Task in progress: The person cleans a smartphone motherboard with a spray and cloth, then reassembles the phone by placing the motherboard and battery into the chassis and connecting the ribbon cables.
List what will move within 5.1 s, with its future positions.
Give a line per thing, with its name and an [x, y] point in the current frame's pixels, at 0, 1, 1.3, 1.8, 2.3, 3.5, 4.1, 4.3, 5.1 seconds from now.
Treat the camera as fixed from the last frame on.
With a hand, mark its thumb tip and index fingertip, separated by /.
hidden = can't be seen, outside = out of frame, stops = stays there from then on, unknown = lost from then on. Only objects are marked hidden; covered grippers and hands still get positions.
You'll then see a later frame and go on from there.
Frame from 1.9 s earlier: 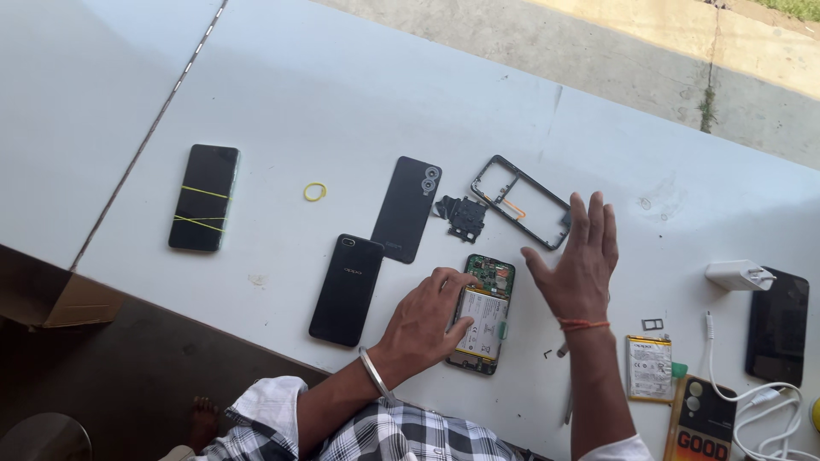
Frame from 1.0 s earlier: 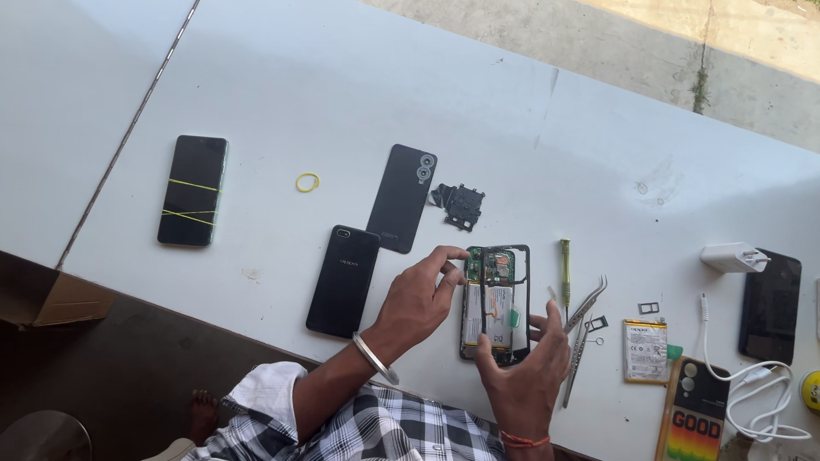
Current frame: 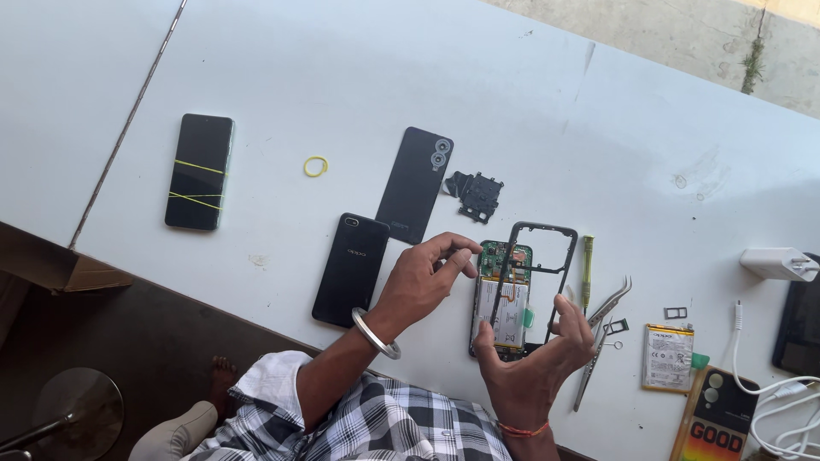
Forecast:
black phone mid-frame with orange ribbon cable: [532, 292] [561, 282] [577, 297] [512, 285] [509, 294] [533, 309] [512, 308] stops
left hand: [469, 256]/[477, 252] [480, 276]/[490, 232] [483, 288]/[492, 242] [473, 256]/[478, 229] [480, 262]/[482, 228] [484, 257]/[486, 244] [504, 256]/[498, 230] [512, 268]/[505, 235] [517, 251]/[520, 220]
right hand: [485, 327]/[558, 299] [512, 320]/[592, 296] [536, 329]/[611, 312] [478, 324]/[548, 290] [476, 335]/[541, 298] [499, 353]/[568, 326] [482, 350]/[549, 320] stops

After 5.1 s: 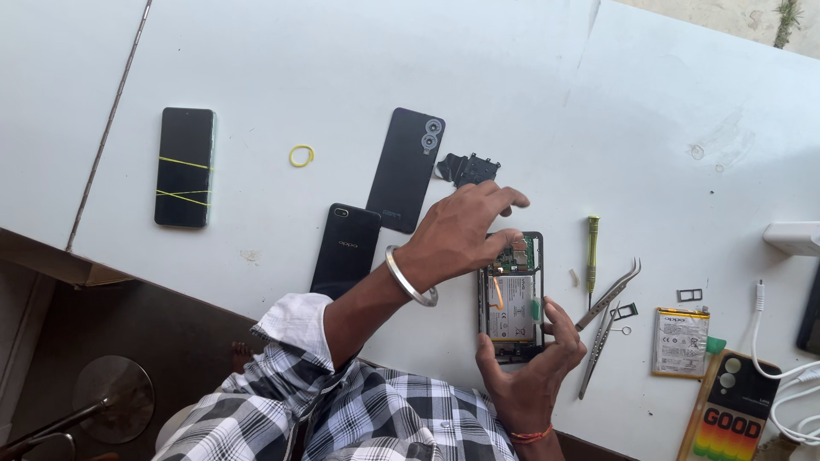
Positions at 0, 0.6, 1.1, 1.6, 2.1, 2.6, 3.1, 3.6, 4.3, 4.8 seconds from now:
black phone mid-frame with orange ribbon cable: [511, 296] [531, 300] [536, 294] [546, 301] [524, 293] [500, 304] [492, 302] [488, 299] [478, 306] [469, 304]
left hand: [517, 236]/[520, 203] [522, 298]/[527, 292] [510, 296]/[516, 290] [488, 298]/[501, 294] [488, 299]/[498, 287] [499, 304]/[511, 293] [502, 308]/[508, 294] [511, 314]/[504, 280] [427, 231]/[485, 215] [415, 230]/[473, 220]
right hand: [485, 341]/[551, 307] [538, 357]/[565, 305] [505, 349]/[572, 306] [514, 353]/[582, 328] [510, 358]/[572, 299] [532, 347]/[522, 304] [544, 337]/[503, 301] [544, 326]/[478, 300] [532, 312]/[483, 310] [487, 304]/[503, 289]

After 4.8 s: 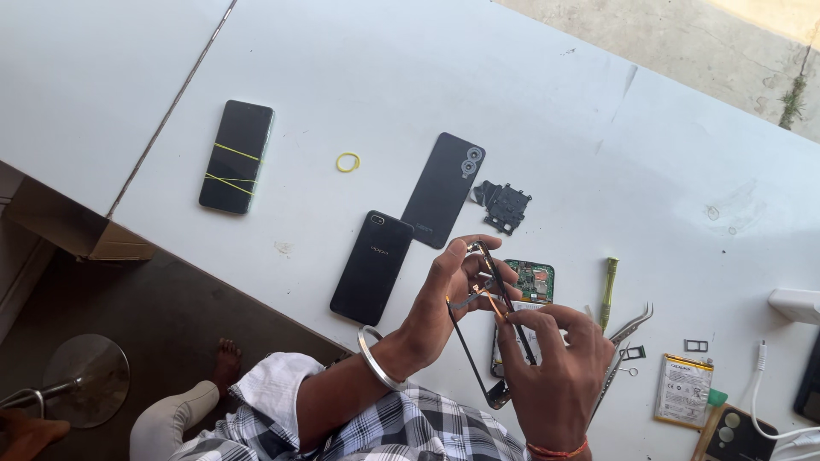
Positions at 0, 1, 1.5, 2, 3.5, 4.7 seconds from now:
black phone mid-frame with orange ribbon cable: [487, 323] [486, 332] [484, 330] [488, 332] [530, 323] [527, 330]
left hand: [451, 243]/[500, 243] [446, 247]/[498, 261] [429, 233]/[508, 257] [430, 228]/[512, 258] [502, 312]/[509, 308] [516, 315]/[523, 320]
right hand: [502, 326]/[519, 313] [507, 329]/[516, 328] [511, 338]/[522, 329] [543, 339]/[513, 346] [506, 342]/[546, 343] [523, 350]/[523, 340]

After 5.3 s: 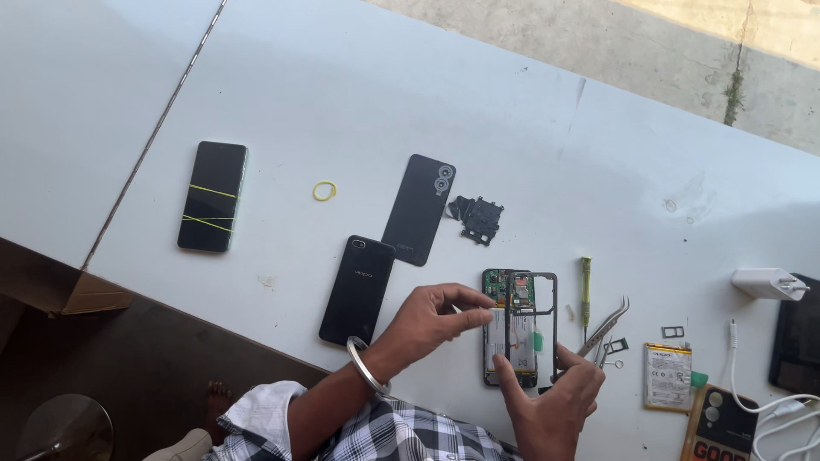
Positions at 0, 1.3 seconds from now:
black phone mid-frame with orange ribbon cable: [532, 333] [509, 327]
left hand: [487, 318]/[490, 305] [505, 305]/[505, 269]
right hand: [499, 363]/[558, 355] [471, 354]/[541, 344]

